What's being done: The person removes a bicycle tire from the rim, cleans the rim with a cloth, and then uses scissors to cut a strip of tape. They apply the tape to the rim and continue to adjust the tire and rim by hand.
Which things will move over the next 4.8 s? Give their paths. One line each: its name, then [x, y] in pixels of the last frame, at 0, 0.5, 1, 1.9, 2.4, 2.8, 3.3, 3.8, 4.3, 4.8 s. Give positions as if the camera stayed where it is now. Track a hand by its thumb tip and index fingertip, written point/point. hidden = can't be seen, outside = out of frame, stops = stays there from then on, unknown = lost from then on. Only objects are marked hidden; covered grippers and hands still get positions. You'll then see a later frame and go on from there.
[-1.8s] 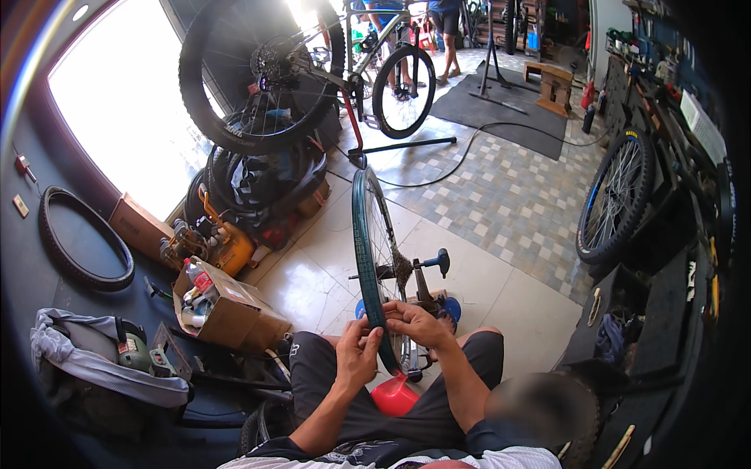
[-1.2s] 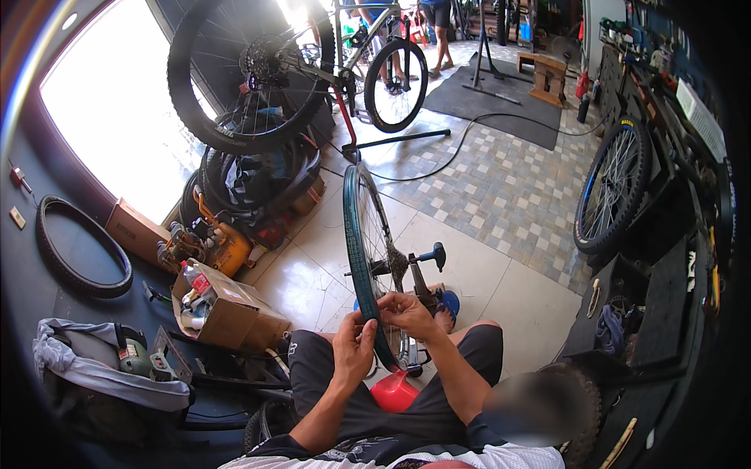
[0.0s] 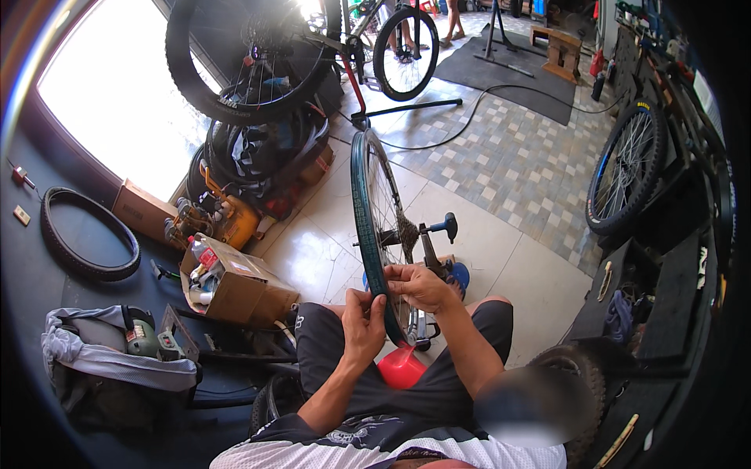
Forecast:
right hand: [388, 284]/[376, 276] [390, 285]/[383, 278] [388, 281]/[378, 277] [395, 275]/[386, 268] [389, 284]/[380, 280] [388, 284]/[379, 274] [395, 277]/[385, 271] [386, 279]/[375, 273] [381, 270]/[374, 271] [395, 267]/[387, 270]

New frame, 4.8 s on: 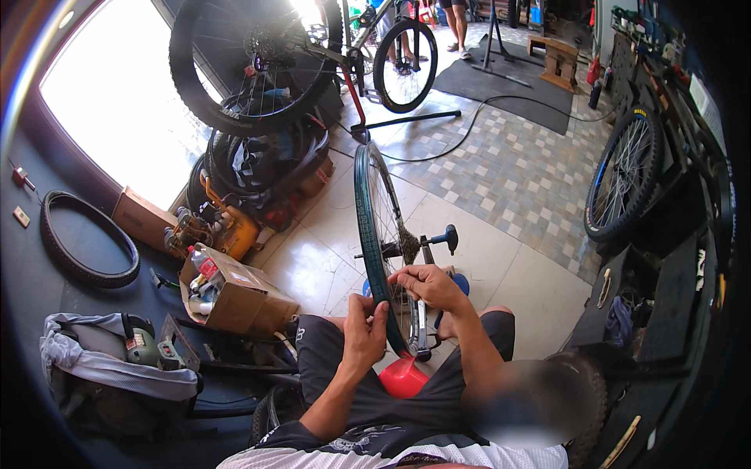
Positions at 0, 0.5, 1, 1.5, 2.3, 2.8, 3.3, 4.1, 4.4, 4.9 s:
bicycle wheel with teal rim tape: [380, 249] [379, 248] [379, 248] [397, 261] [400, 261] [387, 261] [385, 257] [383, 259] [387, 258] [380, 247]
left hand: [383, 304]/[372, 307] [382, 303]/[371, 306] [382, 302]/[372, 305] [371, 293]/[363, 300] [357, 288]/[364, 288] [353, 295]/[371, 308] [378, 300]/[379, 296] [379, 283]/[378, 276] [385, 282]/[381, 278] [381, 291]/[376, 294]
right hand: [397, 278]/[389, 281] [391, 295]/[387, 287] [388, 293]/[392, 287] [681, 290]/[691, 280] unknown

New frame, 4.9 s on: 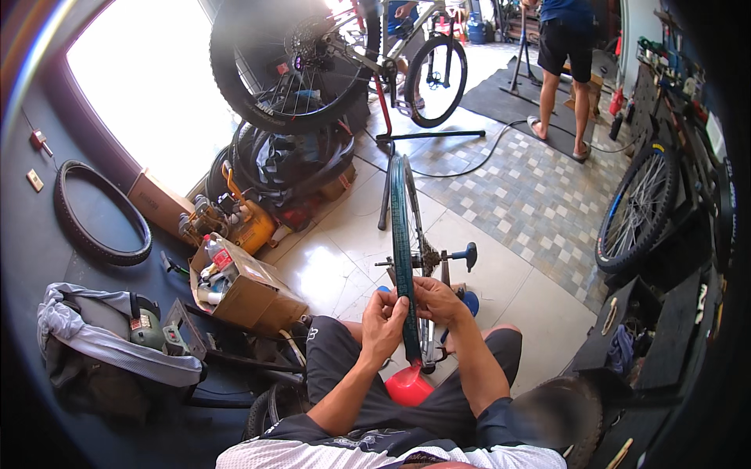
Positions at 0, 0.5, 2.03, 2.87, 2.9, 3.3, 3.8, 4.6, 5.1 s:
left hand: [403, 300]/[397, 302] [395, 290]/[391, 303] [386, 297]/[383, 311] stops
right hand: [411, 283]/[398, 287] [405, 286]/[393, 288] [397, 292]/[384, 296] [396, 295]/[383, 294] [396, 296]/[382, 294] [398, 290]/[386, 292] stops

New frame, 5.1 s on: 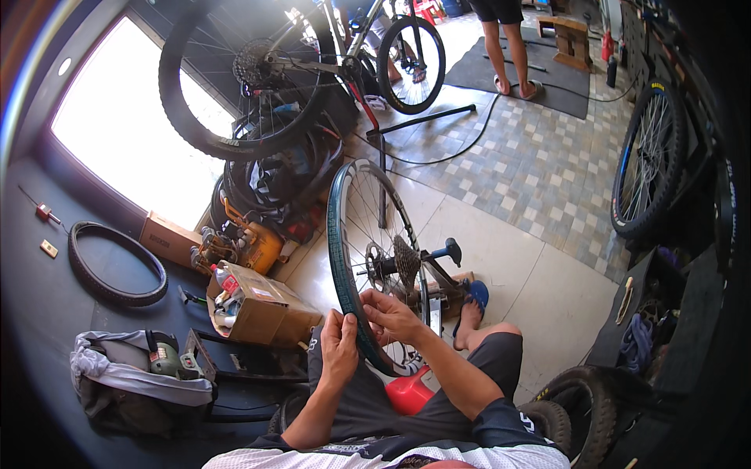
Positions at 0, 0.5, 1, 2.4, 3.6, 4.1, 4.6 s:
left hand: [348, 313]/[350, 327] [350, 315]/[348, 331] [352, 317]/[350, 331] [404, 327]/[367, 287] [405, 330]/[371, 294] [405, 328]/[369, 288] [405, 326]/[369, 286]
right hand: [364, 305]/[354, 303] [362, 305]/[353, 307] [363, 307]/[355, 311] [390, 266]/[387, 256] [394, 273]/[392, 266] [395, 265]/[392, 257] [394, 268]/[393, 259]

